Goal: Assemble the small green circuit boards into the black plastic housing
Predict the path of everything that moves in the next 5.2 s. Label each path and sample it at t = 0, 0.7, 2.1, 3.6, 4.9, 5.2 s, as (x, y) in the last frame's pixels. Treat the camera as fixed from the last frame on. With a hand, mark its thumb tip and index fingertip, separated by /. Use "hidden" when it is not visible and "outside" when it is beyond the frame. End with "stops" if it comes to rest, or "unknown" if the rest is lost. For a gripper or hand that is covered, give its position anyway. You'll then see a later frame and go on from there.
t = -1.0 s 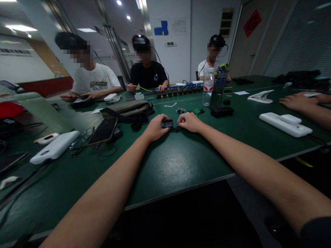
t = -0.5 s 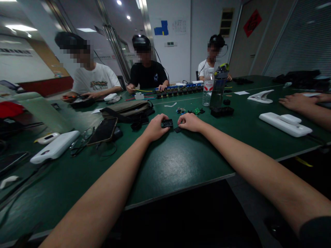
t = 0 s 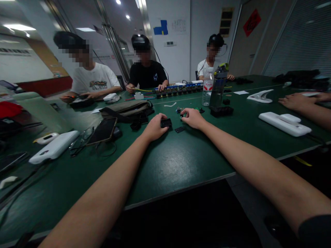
left hand: (167, 128)/(167, 120) (172, 132)/(170, 121) (174, 131)/(166, 123) (167, 129)/(166, 121) stops

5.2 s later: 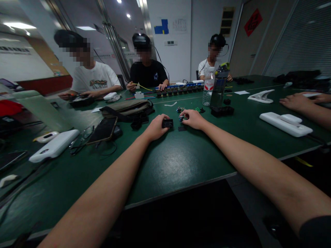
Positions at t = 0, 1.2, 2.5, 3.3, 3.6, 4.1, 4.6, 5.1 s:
left hand: (167, 129)/(169, 121) (168, 120)/(165, 127) (166, 118)/(166, 125) (170, 125)/(167, 120) (170, 125)/(167, 118) (166, 127)/(167, 119) stops

